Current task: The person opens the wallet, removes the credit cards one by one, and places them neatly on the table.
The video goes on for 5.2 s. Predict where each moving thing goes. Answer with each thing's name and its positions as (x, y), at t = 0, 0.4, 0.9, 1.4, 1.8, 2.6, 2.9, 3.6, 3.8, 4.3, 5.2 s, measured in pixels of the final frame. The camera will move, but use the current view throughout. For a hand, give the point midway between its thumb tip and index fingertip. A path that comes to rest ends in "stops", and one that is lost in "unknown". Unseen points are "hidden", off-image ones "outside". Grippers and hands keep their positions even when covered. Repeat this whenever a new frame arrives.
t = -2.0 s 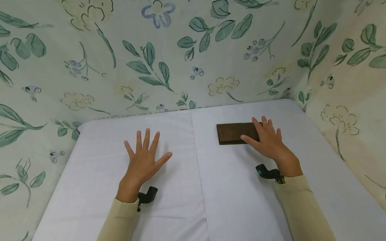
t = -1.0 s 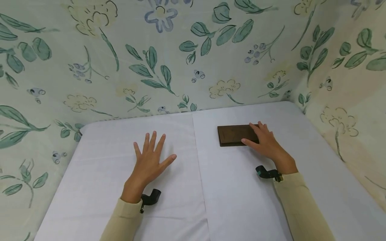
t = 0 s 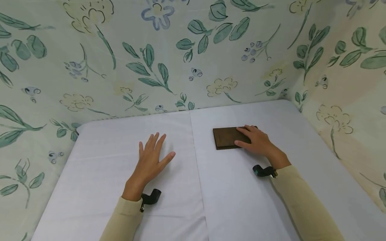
brown leather wallet: (236, 137) (231, 145) (222, 156) (212, 164) (209, 167) (196, 175) (193, 177) (192, 178) (192, 179) (194, 181) (193, 170)
right hand: (241, 136) (236, 144) (227, 155) (218, 163) (214, 166) (202, 174) (199, 176) (199, 177) (200, 177) (209, 174) (223, 157)

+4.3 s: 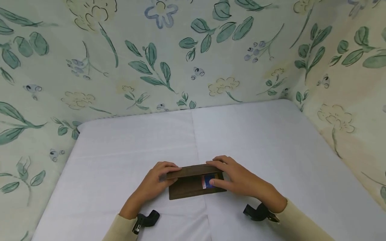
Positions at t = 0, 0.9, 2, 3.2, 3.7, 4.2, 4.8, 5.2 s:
brown leather wallet: (196, 181) (195, 170) (196, 158) (195, 161) stops
yellow card: (216, 178) (214, 171) stops
left hand: (181, 175) (177, 159) (184, 163) (184, 173) stops
right hand: (211, 174) (225, 157) (222, 160) (219, 165) (223, 164) (223, 163) (222, 163) (219, 163)

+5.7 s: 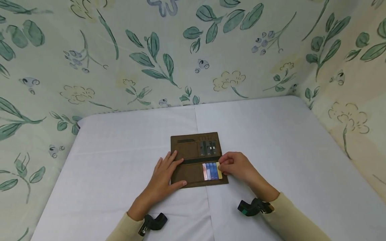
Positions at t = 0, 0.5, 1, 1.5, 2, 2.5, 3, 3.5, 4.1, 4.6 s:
yellow card: (219, 170) (219, 170) (221, 170) (223, 169) (224, 169) (227, 169) (231, 166) (237, 154) (237, 141) (235, 131)
right hand: (222, 166) (223, 166) (225, 164) (228, 164) (229, 165) (234, 164) (242, 158) (249, 147) (249, 134) (248, 125)

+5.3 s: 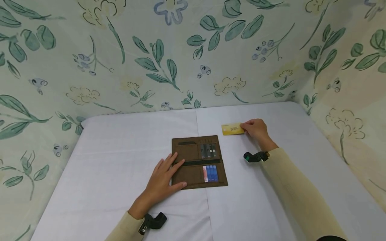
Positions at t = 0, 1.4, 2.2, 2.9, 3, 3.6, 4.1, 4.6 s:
right hand: (247, 125) (245, 129) (235, 141) (223, 161) (222, 163) (220, 166) stops

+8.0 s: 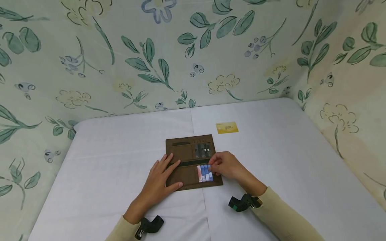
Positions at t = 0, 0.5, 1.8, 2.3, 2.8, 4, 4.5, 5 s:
blue VIP card: (210, 173) (211, 173) (212, 172) (213, 172) (214, 172) (219, 171) (220, 169) (224, 161)
right hand: (213, 168) (214, 167) (216, 166) (216, 168) (219, 167) (228, 166) (230, 163) (235, 155)

